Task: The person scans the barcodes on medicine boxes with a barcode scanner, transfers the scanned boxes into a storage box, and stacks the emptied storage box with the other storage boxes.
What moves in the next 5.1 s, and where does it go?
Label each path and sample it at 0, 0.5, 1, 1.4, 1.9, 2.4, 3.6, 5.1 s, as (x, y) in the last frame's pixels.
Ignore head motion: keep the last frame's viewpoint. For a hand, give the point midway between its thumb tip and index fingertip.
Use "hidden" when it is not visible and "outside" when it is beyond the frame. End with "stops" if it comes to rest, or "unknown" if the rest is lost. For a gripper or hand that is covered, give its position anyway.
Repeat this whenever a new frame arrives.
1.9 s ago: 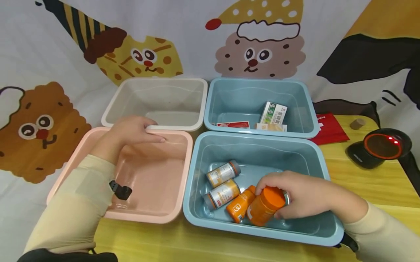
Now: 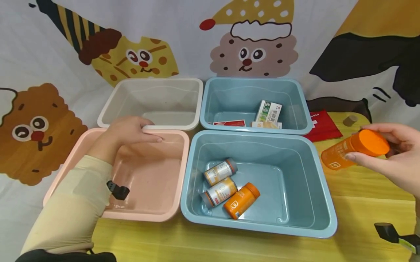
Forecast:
orange medicine bottle: (353, 150) (371, 148) (369, 150) (369, 149) (366, 123) (362, 88) (221, 99) (182, 120)
right hand: (357, 141) (379, 137) (378, 142) (377, 141) unknown

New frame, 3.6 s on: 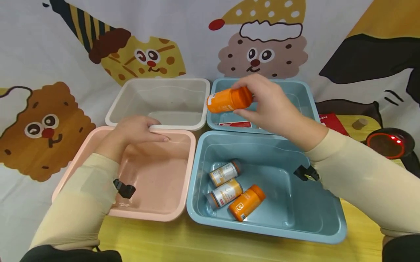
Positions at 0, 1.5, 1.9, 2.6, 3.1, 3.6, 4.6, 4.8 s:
orange medicine bottle: (229, 100) (189, 120) (186, 118) (183, 117) stops
gray-capped bottle with white and yellow label: (225, 173) (225, 173) (225, 173) (225, 173) (221, 175) (221, 175) (224, 167) (230, 162)
right hand: (237, 99) (185, 120) (194, 125) (221, 166) (227, 173) (228, 174) (227, 165) (233, 160)

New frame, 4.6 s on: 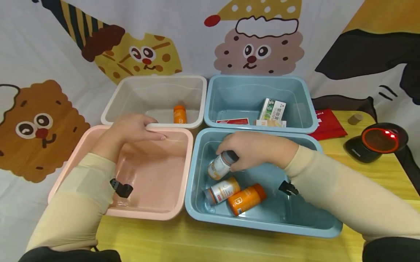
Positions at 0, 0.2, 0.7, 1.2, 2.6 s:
gray-capped bottle with white and yellow label: (222, 164) (228, 159) (264, 139) (326, 123) (374, 149)
right hand: (225, 163) (231, 157) (265, 140) (334, 121) (376, 143)

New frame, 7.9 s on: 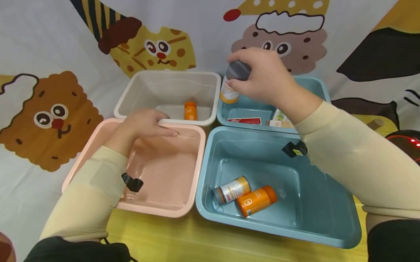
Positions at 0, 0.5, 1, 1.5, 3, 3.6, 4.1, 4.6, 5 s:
gray-capped bottle with white and yellow label: (234, 82) (208, 85) (202, 88) (202, 102) (202, 114) stops
gray-capped bottle with white and yellow label: (232, 190) (232, 190) (232, 190) (232, 190) (232, 190) (227, 192) (227, 186) (227, 171) (230, 168)
right hand: (231, 68) (202, 72) (194, 76) (194, 78) (223, 175) (227, 196) (226, 188) (224, 172) (222, 168)

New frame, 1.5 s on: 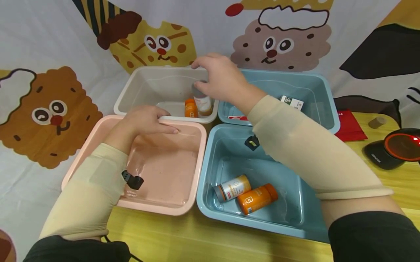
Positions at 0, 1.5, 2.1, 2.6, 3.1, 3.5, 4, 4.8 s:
gray-capped bottle with white and yellow label: (203, 99) (203, 112) stops
gray-capped bottle with white and yellow label: (233, 188) (233, 188) (228, 190) (228, 184) (228, 169) (231, 166) (244, 152) (318, 151)
right hand: (195, 74) (224, 173) (227, 194) (227, 186) (225, 170) (223, 166) (238, 145) (312, 151)

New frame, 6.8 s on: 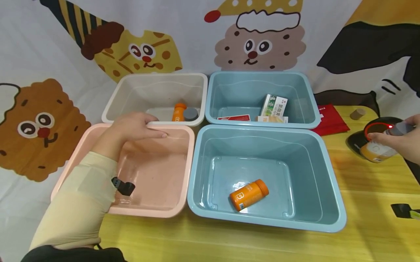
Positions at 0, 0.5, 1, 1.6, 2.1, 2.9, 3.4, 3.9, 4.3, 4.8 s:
gray-capped bottle with white and yellow label: hidden hidden hidden (280, 74) (198, 83) (175, 85) (177, 113) stops

